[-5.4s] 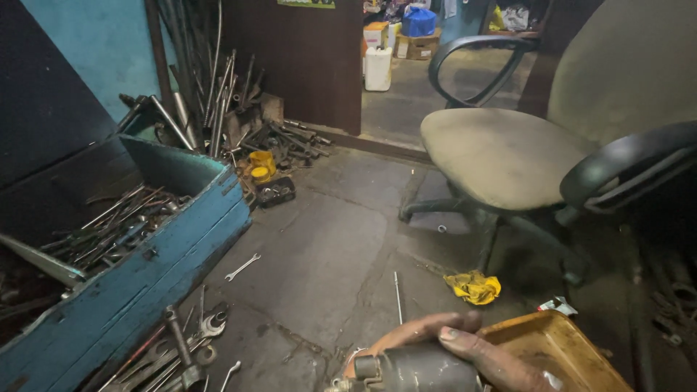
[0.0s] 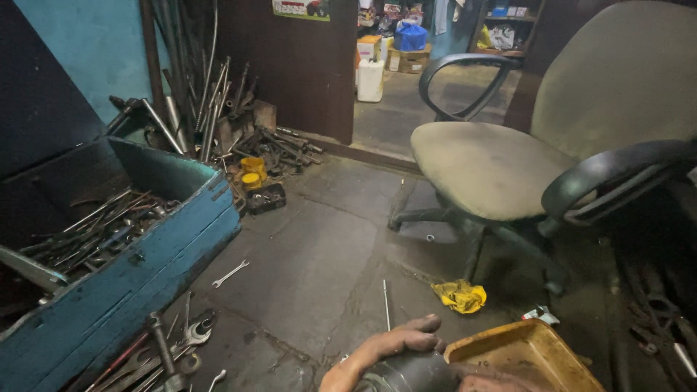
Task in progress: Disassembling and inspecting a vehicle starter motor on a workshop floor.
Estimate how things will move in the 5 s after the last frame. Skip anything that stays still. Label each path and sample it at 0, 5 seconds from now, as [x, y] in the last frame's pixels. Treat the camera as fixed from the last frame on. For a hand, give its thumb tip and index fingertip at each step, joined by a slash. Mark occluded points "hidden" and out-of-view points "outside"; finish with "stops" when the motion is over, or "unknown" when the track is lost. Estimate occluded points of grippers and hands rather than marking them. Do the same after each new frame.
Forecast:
black cylindrical starter solenoid: [405, 377] [388, 360]
left hand: [381, 371]/[424, 338] [377, 336]/[415, 341]

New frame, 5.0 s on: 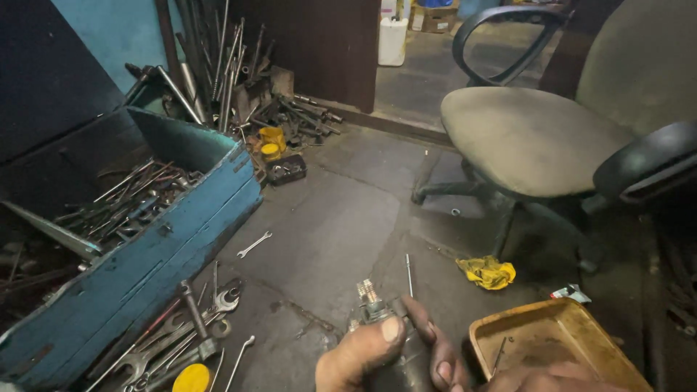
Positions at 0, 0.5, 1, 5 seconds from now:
black cylindrical starter solenoid: [396, 351] [406, 358] [413, 360] [400, 360]
left hand: [385, 326]/[426, 332] [404, 333]/[439, 339] [407, 333]/[445, 340] [391, 334]/[421, 336]

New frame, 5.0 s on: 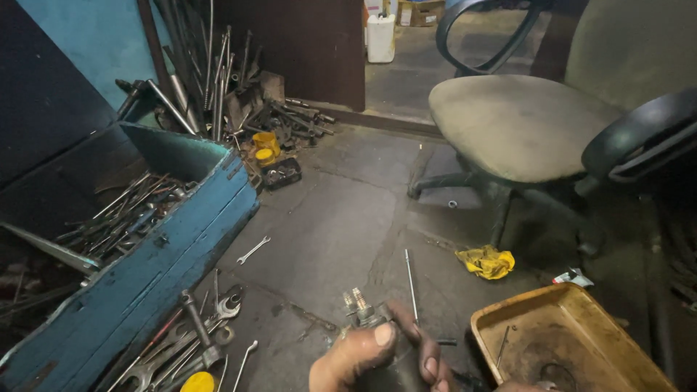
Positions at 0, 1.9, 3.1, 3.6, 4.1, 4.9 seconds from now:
black cylindrical starter solenoid: [390, 357] [398, 363] [397, 376] [394, 366] [404, 372] [402, 365]
left hand: [379, 331]/[411, 331] [405, 361]/[428, 348] [377, 339]/[423, 332] [382, 338]/[412, 333] [398, 335]/[418, 326] [407, 318]/[411, 301]
right hand: [422, 374]/[424, 368] [464, 352]/[477, 356] outside unknown

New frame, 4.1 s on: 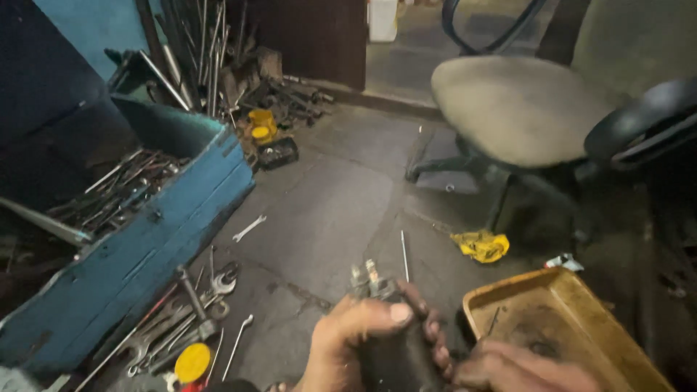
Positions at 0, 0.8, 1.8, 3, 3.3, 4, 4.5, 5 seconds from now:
black cylindrical starter solenoid: [396, 346] [395, 339] [404, 346] [394, 315] [395, 313] [406, 318] [409, 322] [410, 323]
green-handled flat metal file: hidden [530, 377] [526, 383] [453, 345] [447, 355] stops
left hand: [392, 309]/[413, 302] [401, 294]/[406, 278] [405, 296]/[415, 296] [373, 255]/[406, 276] [377, 255]/[404, 252] [395, 265]/[415, 260] [407, 267]/[413, 274] [408, 268]/[411, 270]
right hand: outside outside/[451, 363] [453, 389]/[447, 366] [486, 365]/[467, 334] [476, 378]/[456, 345] [471, 377]/[452, 351] [475, 381]/[453, 355] [478, 378]/[454, 353]

